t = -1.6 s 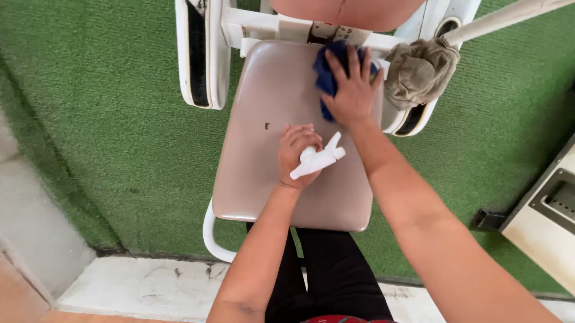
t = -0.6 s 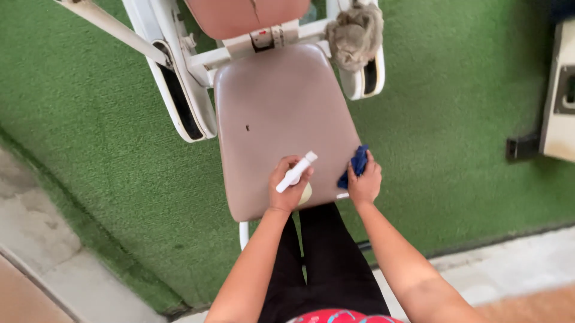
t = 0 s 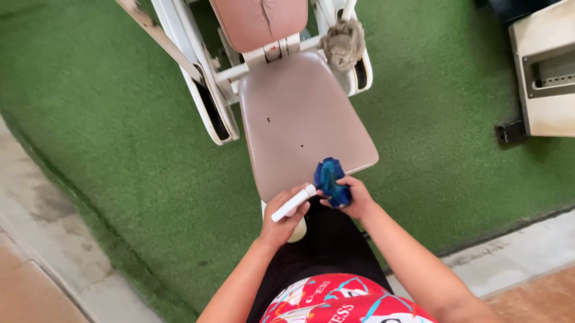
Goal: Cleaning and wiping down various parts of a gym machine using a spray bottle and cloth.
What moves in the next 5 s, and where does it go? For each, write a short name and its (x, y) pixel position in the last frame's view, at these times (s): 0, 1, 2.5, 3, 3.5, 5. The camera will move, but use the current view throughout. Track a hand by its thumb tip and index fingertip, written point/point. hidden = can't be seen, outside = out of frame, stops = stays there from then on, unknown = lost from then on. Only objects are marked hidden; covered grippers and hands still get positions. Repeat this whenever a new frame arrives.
spray bottle with white trigger head: (293, 212) (271, 277) (312, 265) (429, 207) (525, 151) outside
blue cleaning cloth: (332, 181) (324, 207) (363, 197) (455, 141) (535, 106) outside
left hand: (308, 205)/(305, 185) (294, 274)/(290, 250) (326, 264)/(337, 247) (435, 209)/(455, 188) (530, 155)/(545, 134) outside
right hand: (340, 181)/(329, 175) (339, 204)/(312, 195) (390, 188)/(354, 175) (485, 126)/(442, 123) (564, 89)/(518, 88) outside

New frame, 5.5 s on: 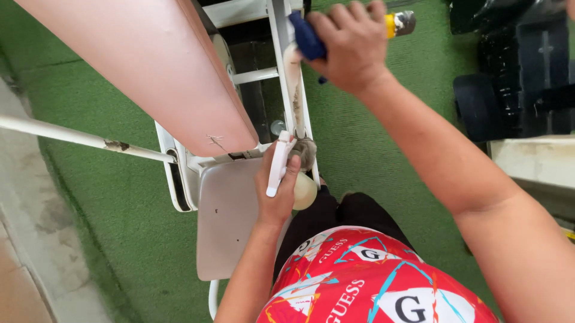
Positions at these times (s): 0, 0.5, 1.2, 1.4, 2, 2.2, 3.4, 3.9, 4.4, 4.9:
spray bottle with white trigger head: (287, 175) (273, 173) (276, 150) (280, 143) (287, 138) (287, 139) (296, 131) (303, 139) (321, 118) (311, 114)
blue cleaning cloth: (310, 39) (273, 56) (297, 129) (336, 87) (301, 64) (294, 65) (380, 9) (304, 38) (368, 26) (384, 19)
left hand: (297, 157)/(289, 139) (281, 155)/(274, 141) (280, 132)/(270, 120) (284, 126)/(274, 113) (292, 122)/(280, 109) (292, 124)/(279, 111) (305, 113)/(292, 96) (315, 120)/(304, 103) (338, 96)/(325, 81) (328, 93)/(316, 77)
right hand: (306, 53)/(315, 21) (274, 66)/(289, 47) (302, 126)/(289, 122) (329, 104)/(335, 84) (291, 84)/(294, 64) (296, 88)/(289, 73) (347, 51)/outside (295, 68)/(325, 47) (348, 37)/(362, 5) (379, 53)/(375, 22)

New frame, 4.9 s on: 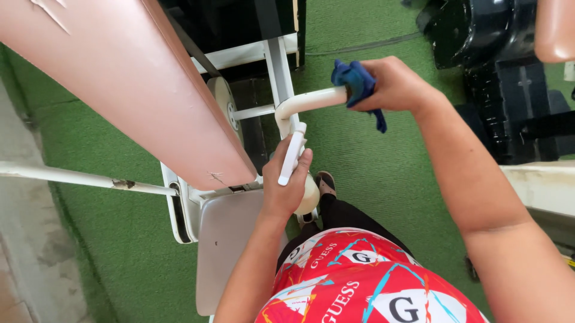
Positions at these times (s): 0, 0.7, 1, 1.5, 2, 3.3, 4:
spray bottle with white trigger head: (296, 168) (293, 169) (280, 182) (285, 197) (288, 195) (281, 187) (267, 188)
blue cleaning cloth: (357, 84) (352, 114) (303, 128) (292, 128) (296, 135) (296, 147) (305, 144)
left hand: (309, 151)/(300, 135) (302, 152)/(296, 141) (286, 166)/(278, 156) (290, 183)/(280, 173) (293, 181)/(284, 172) (287, 179)/(282, 171) (272, 179)/(269, 172)
right hand: (354, 111)/(350, 86) (386, 100)/(351, 89) (288, 140)/(288, 139) (281, 139)/(286, 124) (305, 141)/(294, 132) (304, 131)/(296, 137) (293, 155)/(295, 147)

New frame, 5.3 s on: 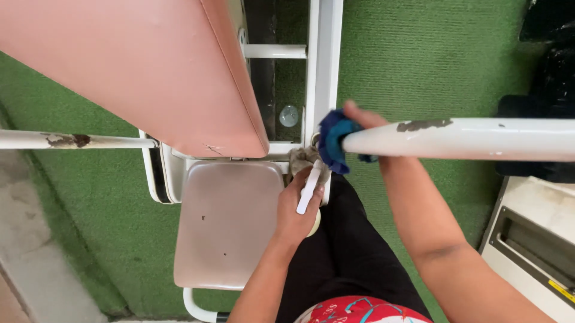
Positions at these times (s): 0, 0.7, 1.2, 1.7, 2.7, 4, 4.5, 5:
spray bottle with white trigger head: (308, 196) (318, 191) (317, 195) (310, 222) (271, 280) outside outside outside
blue cleaning cloth: (340, 141) (334, 141) (330, 145) (352, 175) (252, 176) hidden hidden outside
left hand: (319, 186)/(313, 167) (327, 181)/(316, 162) (326, 184)/(313, 165) (311, 203)/(294, 188) (274, 271)/(269, 245) unknown
right hand: (347, 104)/(330, 131) (335, 120)/(328, 133) (328, 133)/(322, 137) (361, 160)/(339, 165) (285, 134)/(230, 133) unknown

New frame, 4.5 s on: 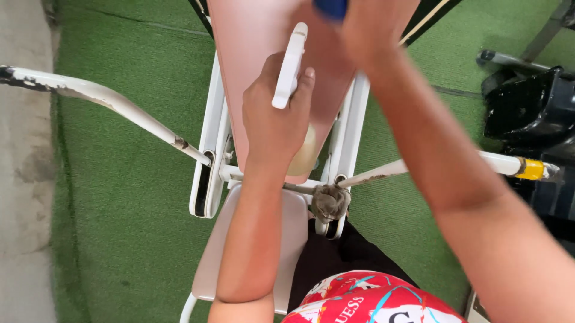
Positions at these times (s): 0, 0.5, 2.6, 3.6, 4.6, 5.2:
spray bottle with white trigger head: (292, 94) (269, 92) (219, 110) (230, 148) (255, 179) (268, 177)
blue cleaning cloth: hidden (297, 16) (222, 10) (258, 134) (318, 55) (291, 151)
left hand: (309, 71)/(300, 59) (281, 62)/(273, 56) (221, 78)/(218, 76) (234, 128)/(224, 119) (258, 171)/(255, 153) (271, 170)/(270, 152)

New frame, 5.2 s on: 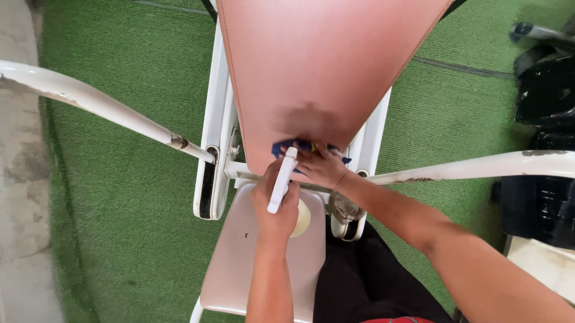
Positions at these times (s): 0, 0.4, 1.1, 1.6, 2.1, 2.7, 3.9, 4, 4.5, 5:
spray bottle with white trigger head: (287, 192) (285, 191) (286, 206) (305, 227) (283, 227) (280, 220) (259, 231) (263, 234) (281, 262) (330, 310)
blue cleaning cloth: (307, 150) (341, 98) (310, 160) (313, 173) (264, 147) (295, 166) (259, 167) (260, 170) (317, 176) (327, 230)
left hand: (290, 182)/(288, 160) (289, 182)/(286, 158) (288, 198)/(283, 180) (306, 220)/(301, 204) (282, 219)/(273, 207) (279, 213)/(269, 200) (257, 222)/(245, 212) (261, 227)/(248, 217) (281, 252)/(267, 242) (329, 299)/(315, 283)
right hand: (300, 166)/(286, 152) (335, 110)/(330, 85) (308, 170)/(294, 159) (320, 182)/(301, 175) (263, 158)/(247, 144) (298, 172)/(280, 165) (259, 180)/(244, 171) (262, 182)/(247, 173) (328, 189)/(321, 183) (330, 219)/(320, 220)

